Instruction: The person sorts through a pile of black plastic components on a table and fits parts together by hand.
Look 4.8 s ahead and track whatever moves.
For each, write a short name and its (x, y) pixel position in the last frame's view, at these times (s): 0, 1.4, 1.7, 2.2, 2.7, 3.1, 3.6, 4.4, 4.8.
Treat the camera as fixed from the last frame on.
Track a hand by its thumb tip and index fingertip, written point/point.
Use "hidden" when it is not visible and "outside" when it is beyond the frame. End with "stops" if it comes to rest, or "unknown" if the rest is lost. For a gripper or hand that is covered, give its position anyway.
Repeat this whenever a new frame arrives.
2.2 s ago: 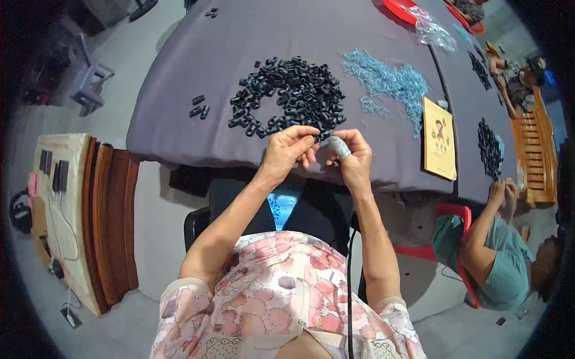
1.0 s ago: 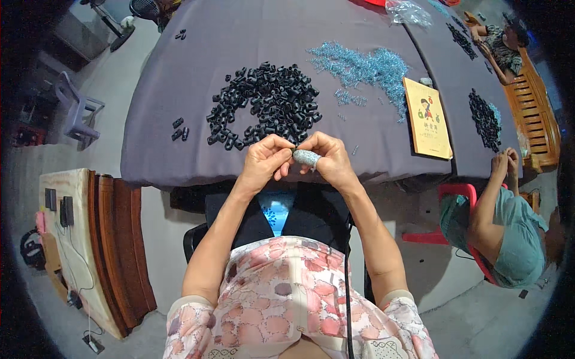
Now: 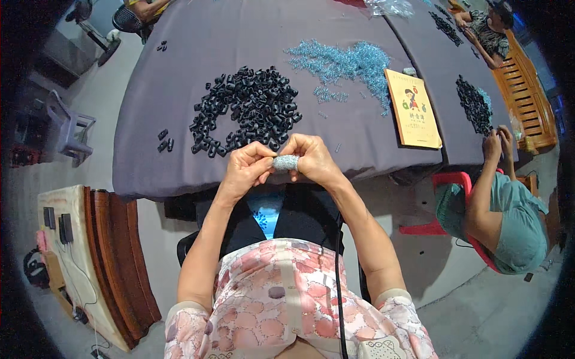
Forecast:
small black plastic component: (274, 158) (272, 154) (275, 157) (280, 150) (286, 151) (280, 155) (199, 139) hidden hidden
left hand: (272, 159)/(274, 157) (268, 152)/(272, 152) (272, 150)/(272, 143) (265, 139)/(274, 144) (267, 142)/(274, 143) (279, 155)/(278, 142) (198, 146)/(197, 140) (183, 145)/(183, 141) (183, 146)/(184, 141)
right hand: (281, 158)/(285, 158) (273, 159)/(274, 151) (277, 161)/(266, 146) (279, 157)/(279, 144) (278, 156)/(288, 144) (279, 165)/(274, 148) (279, 156)/(279, 142) (347, 146)/(344, 140) (340, 140)/(340, 135)

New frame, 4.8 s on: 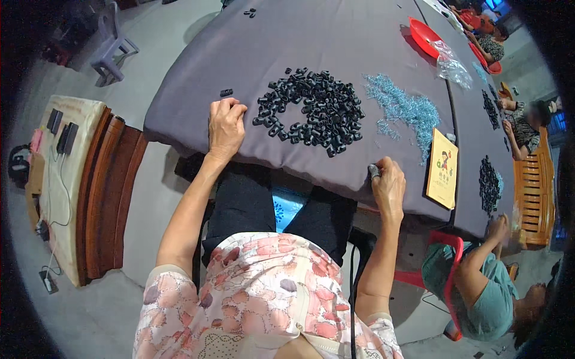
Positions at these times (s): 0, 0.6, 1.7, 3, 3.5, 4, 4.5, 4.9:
left hand: (240, 112)/(244, 108) (255, 108)/(257, 106) (295, 112)/(301, 110) (294, 97)/(294, 94) (308, 103)/(307, 97) (316, 145)/(320, 142) (316, 149)/(322, 143) (317, 152)/(324, 148)
right hand: (380, 170)/(382, 166) (369, 159)/(371, 149) (368, 150)/(367, 140) (360, 148)/(361, 141) (358, 147)/(361, 140) (357, 152)/(356, 138) (337, 159)/(333, 143) (333, 159)/(329, 151)

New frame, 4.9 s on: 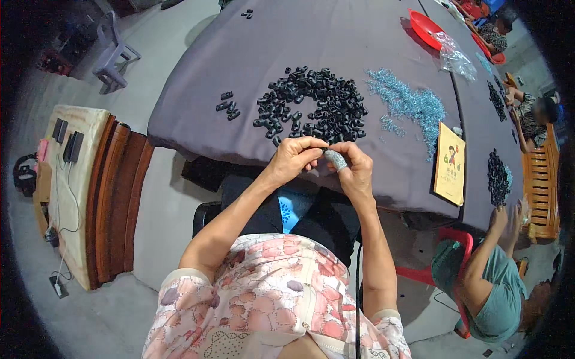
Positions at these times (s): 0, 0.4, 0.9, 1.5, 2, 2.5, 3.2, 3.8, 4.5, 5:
right hand: (336, 158)/(332, 150) (326, 157)/(328, 153) (333, 125)/(331, 118) (336, 106)/(332, 98) (346, 149)/(340, 138) (333, 153)/(332, 147) (332, 158)/(329, 151) (332, 157)/(331, 150) (329, 158)/(330, 156) (330, 159)/(332, 159)

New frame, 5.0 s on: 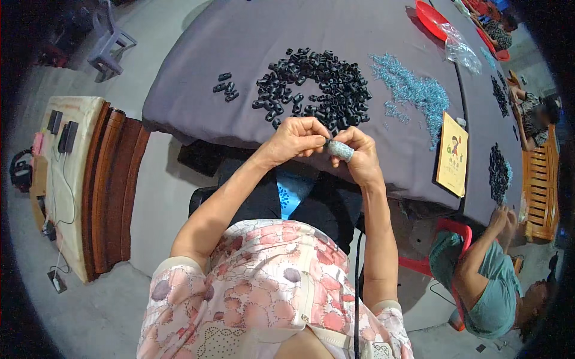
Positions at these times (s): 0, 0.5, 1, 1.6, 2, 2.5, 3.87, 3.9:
right hand: (333, 144)/(335, 144) (333, 147)/(333, 144) (329, 148)/(330, 148) (328, 145)/(329, 146) (328, 146)/(330, 145) (326, 149)/(328, 148) stops

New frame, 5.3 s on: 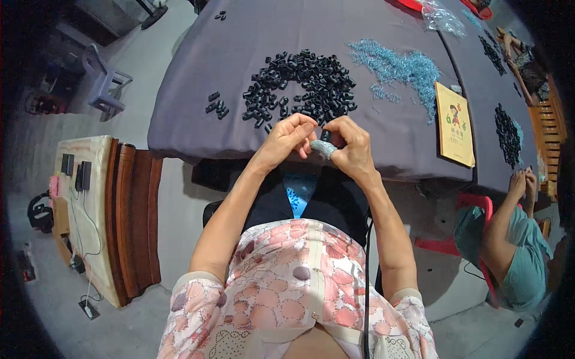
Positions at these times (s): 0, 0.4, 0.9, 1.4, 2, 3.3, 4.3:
small black plastic component: (325, 136) (323, 137) (243, 108) hidden hidden hidden hidden
left hand: (310, 124)/(316, 125) (321, 140)/(322, 130) (242, 113)/(242, 106) (233, 103)/(225, 91) (221, 103)/(218, 103) (194, 161)/(199, 156) (226, 135)/(220, 122)
right hand: (320, 142)/(328, 132) (324, 147)/(322, 129) (355, 122)/(352, 114) (355, 126)/(352, 118) stops

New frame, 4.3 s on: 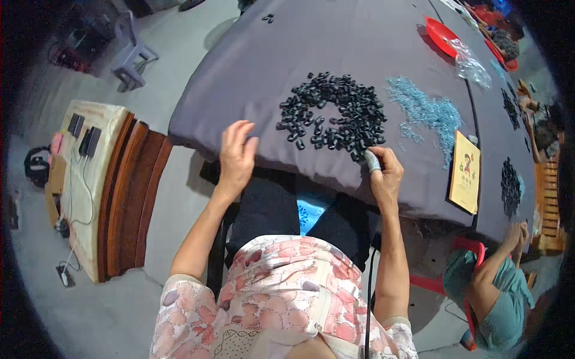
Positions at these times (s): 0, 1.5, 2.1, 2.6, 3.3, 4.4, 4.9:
left hand: (253, 140)/(250, 125) (296, 108)/(296, 94) (342, 117)/(336, 88) (302, 156)/(297, 113) (345, 118)/(340, 86) (336, 118)/(342, 112) (349, 106)/(344, 87)

